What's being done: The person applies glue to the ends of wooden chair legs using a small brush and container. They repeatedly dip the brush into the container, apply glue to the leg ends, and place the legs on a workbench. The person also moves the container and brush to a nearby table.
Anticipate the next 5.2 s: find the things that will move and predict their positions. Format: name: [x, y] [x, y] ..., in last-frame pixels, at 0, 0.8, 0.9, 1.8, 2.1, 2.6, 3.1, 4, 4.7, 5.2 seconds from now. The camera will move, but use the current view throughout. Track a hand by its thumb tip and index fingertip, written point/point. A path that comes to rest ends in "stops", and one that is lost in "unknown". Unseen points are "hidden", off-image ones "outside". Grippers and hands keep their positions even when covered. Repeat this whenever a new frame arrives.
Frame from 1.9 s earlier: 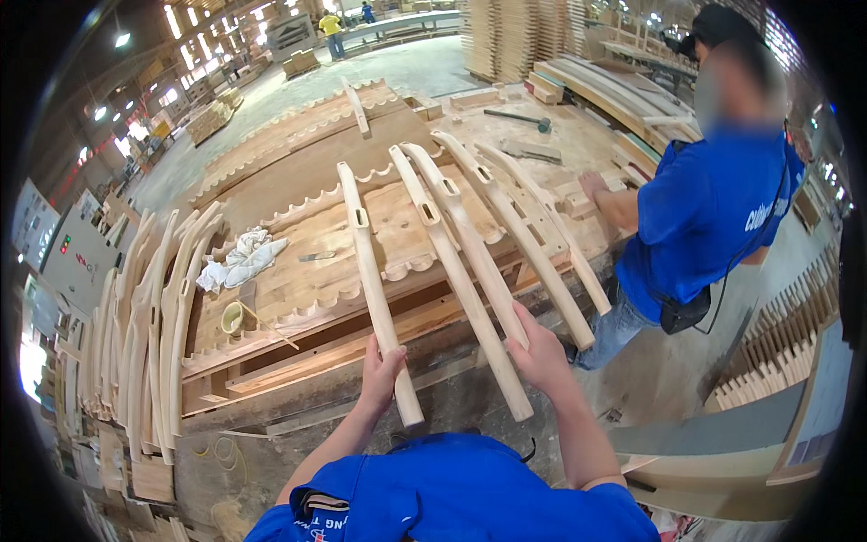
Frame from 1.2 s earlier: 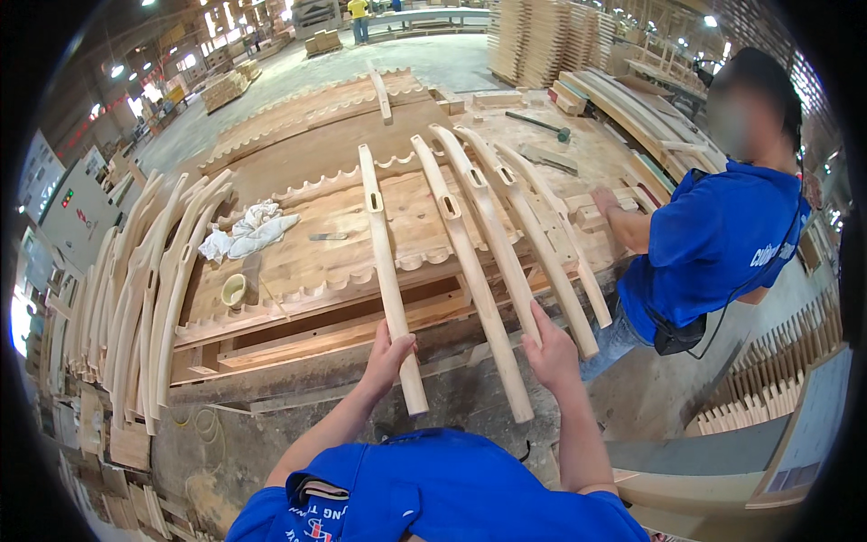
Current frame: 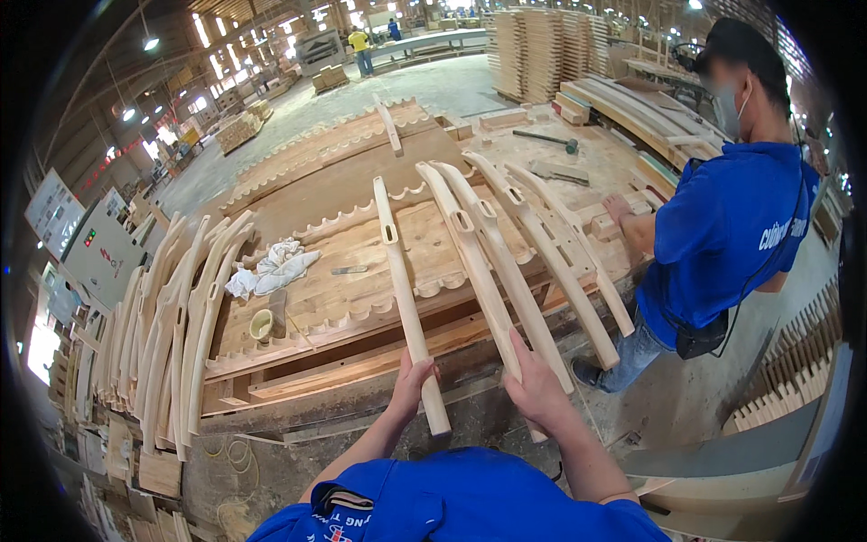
long curved wooden chair leg: [485, 285] [448, 278] stops
long curved wooden chair leg: [509, 268] [508, 268] [501, 259] [433, 259] stops
short slotted wooden leg: hidden hidden hidden hidden hidden hidden [139, 337] [275, 106] [494, 179] [471, 178]
short slotted wooden leg: hidden hidden hidden hidden hidden hidden [120, 337] [127, 307] [137, 236] [312, 203]
left hand: [429, 360]/[427, 349] [409, 370]/[435, 374] [416, 380]/[437, 386] [300, 474]/[307, 464] [229, 510]/[234, 504] [150, 458]/[151, 451] [135, 378]/[130, 377] [121, 339]/[120, 340] [128, 295]/[122, 293] [225, 245]/[214, 218]
right hand: [510, 379]/[519, 332] [540, 371]/[557, 327] [545, 376]/[558, 333] [316, 425]/[294, 405] [230, 435]/[221, 428] [151, 386]/[144, 382] [144, 301]/[134, 301] [269, 151]/[308, 136] [515, 211]/[535, 207] [453, 193]/[461, 150]

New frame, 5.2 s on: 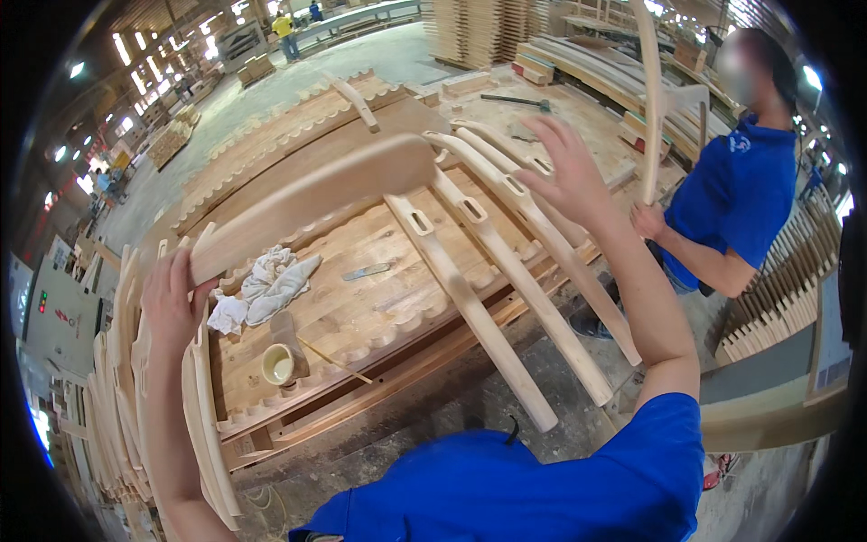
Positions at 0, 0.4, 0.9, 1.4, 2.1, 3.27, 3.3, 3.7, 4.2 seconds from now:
short slotted wooden leg: [312, 201] [405, 233] [492, 193] [473, 173] [484, 204] stops
short slotted wooden leg: hidden hidden hidden hidden hidden [462, 114] [487, 118] [501, 190] [453, 217]
left hand: [209, 281]/[186, 247] [284, 250]/[285, 231] [148, 338]/[144, 331] [121, 440]/[115, 442] [132, 401]/[120, 402] [123, 399]/[123, 394] [130, 396]/[129, 388] [126, 404]/[128, 399] [124, 403]/[118, 397]
right hand: [521, 171]/[528, 122] [506, 239]/[506, 212] [526, 221]/[529, 210] [522, 224]/[504, 196] [498, 285]/[493, 271] [527, 206]/[541, 172] [551, 208]/[569, 175] [542, 250]/[557, 225] [479, 256]/[489, 233]

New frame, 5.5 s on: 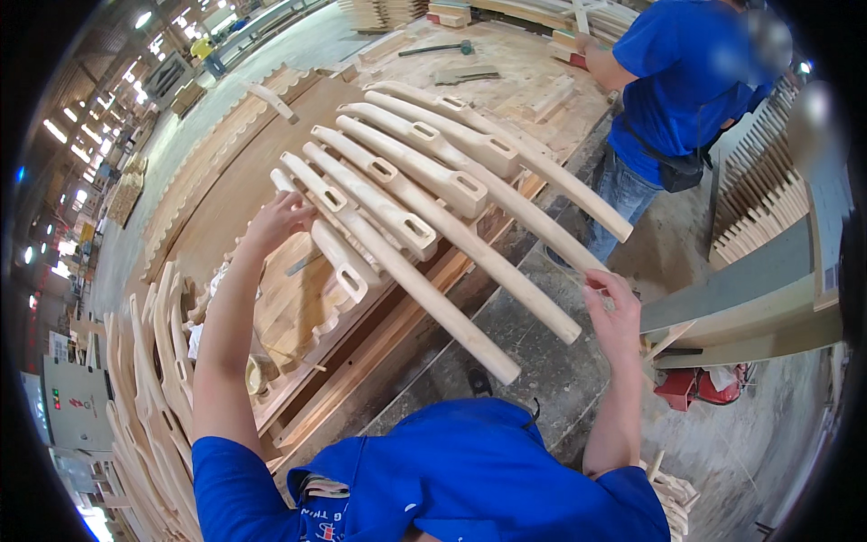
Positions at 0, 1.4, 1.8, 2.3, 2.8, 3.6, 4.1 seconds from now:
short slotted wooden leg: [322, 237] [332, 217] stops
glue cup with handle: [257, 373] [257, 373] [257, 373] [257, 373] [257, 373] [273, 356] [239, 320]
thin wooden glue brush: [298, 359] [298, 359] [298, 359] [298, 359] [292, 357] [302, 336] [291, 304]
left hand: [306, 225]/[319, 210] [347, 484]/[339, 475] [335, 512]/[326, 506] [288, 457]/[282, 449] [239, 414]/[246, 415] [254, 322]/[244, 317] [199, 292]/[200, 286]
right hand: [588, 292]/[591, 275] [350, 476]/[329, 461] [344, 522]/[323, 505] [327, 508]/[288, 471] [322, 391]/[309, 376] [308, 342]/[315, 335] [302, 332]/[309, 331]

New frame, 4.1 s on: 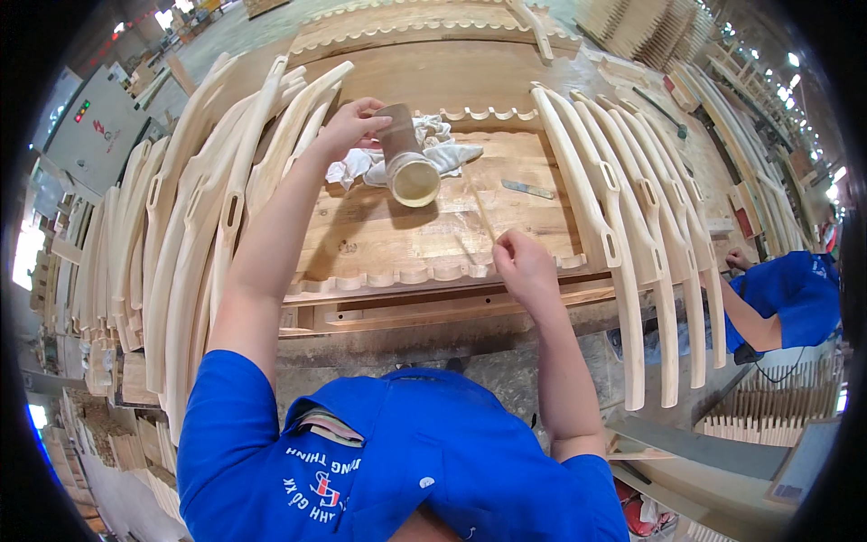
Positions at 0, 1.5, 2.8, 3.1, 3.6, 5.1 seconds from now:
glue cup with handle: [413, 179] [442, 166] [435, 155] stops
thin wooden glue brush: [481, 210] [470, 185] [470, 174] [479, 181] [492, 162] [477, 181]
bunch of flat tenoned wooden rails: hidden hidden hidden hidden [74, 292] [91, 267]
left hand: [392, 118]/[390, 113] [434, 130]/[431, 112] [418, 130]/[409, 114] [344, 132]/[342, 122] [92, 290]/[94, 293] [91, 279]/[100, 274]
right hand: [497, 247]/[497, 251] [504, 192]/[498, 193] [490, 196]/[490, 201] [489, 195]/[490, 191] [501, 174]/[500, 178] [481, 197]/[476, 204]

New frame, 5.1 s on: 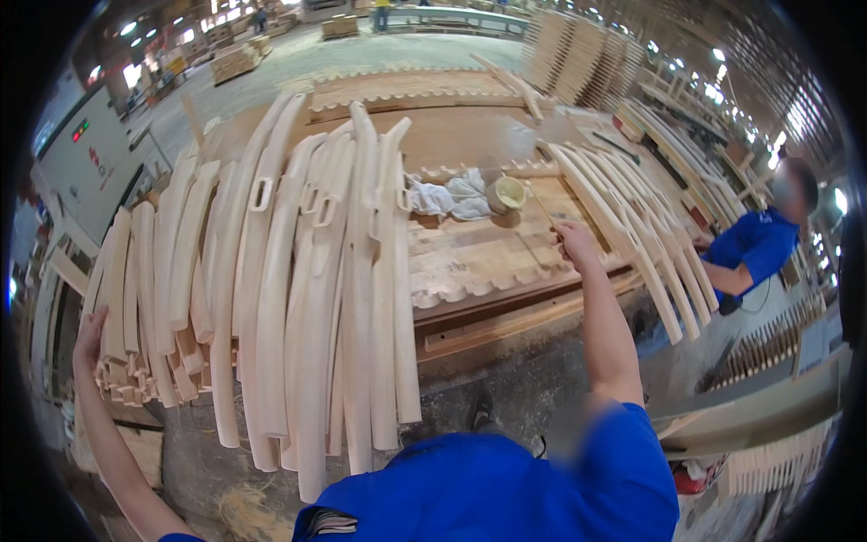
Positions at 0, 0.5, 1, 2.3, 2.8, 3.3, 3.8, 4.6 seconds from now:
thin wooden glue brush: [545, 213] [552, 218] [553, 236] [653, 335] [640, 361] [636, 360] [635, 374] [650, 380]
bunch of flat tenoned wooden rails: [106, 285] [98, 276] [47, 296] [551, 324] [534, 342] [535, 349] [540, 343] [574, 406]
left hand: [107, 299]/[116, 299] [110, 289]/[110, 286] [30, 305]/[45, 278] [539, 299]/[516, 291] [525, 323]/[492, 311] [527, 331]/[494, 316] [522, 338]/[499, 312] [542, 461]/[579, 351]
right hand: [554, 222]/[548, 229] [558, 229]/[553, 234] [569, 267]/[561, 268] [669, 343]/[672, 339] [659, 363]/[661, 359] [652, 361]/[655, 358] [655, 373]/[656, 370] [669, 383]/[672, 379]

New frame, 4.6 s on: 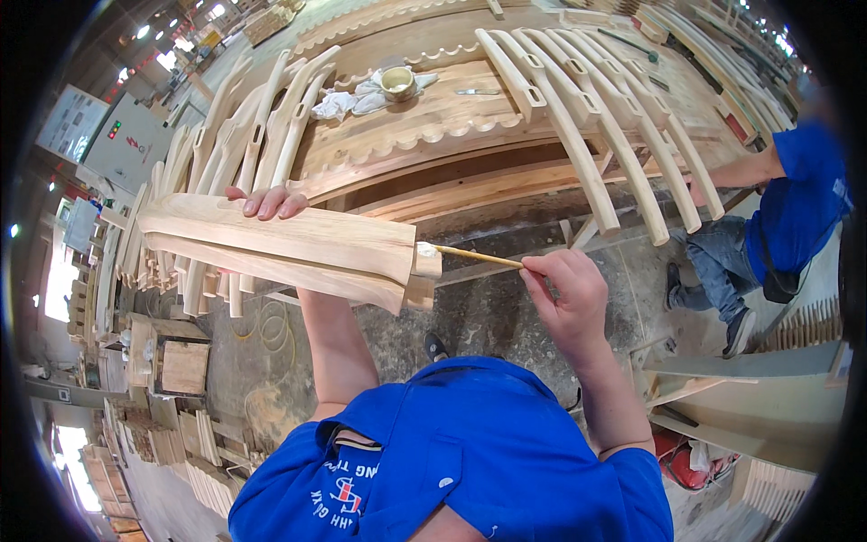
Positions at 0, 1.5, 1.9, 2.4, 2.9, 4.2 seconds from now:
thin wooden glue brush: [471, 255] [465, 192] [423, 79] [421, 81] [413, 80] [425, 87]
bunch of flat tenoned wooden rails: [287, 248] [272, 199] [302, 143] [268, 129] [222, 118] [244, 68]
left hand: [218, 275]/[229, 186] [218, 204]/[238, 188] [262, 128]/[285, 123] [225, 136]/[243, 125] [197, 121]/[202, 120] [229, 84]/[242, 52]
right hand: [529, 273]/[533, 267] [515, 213]/[512, 202] [462, 77]/[458, 75] [443, 66]/[440, 69] [431, 58]/[430, 65] [451, 87]/[453, 88]

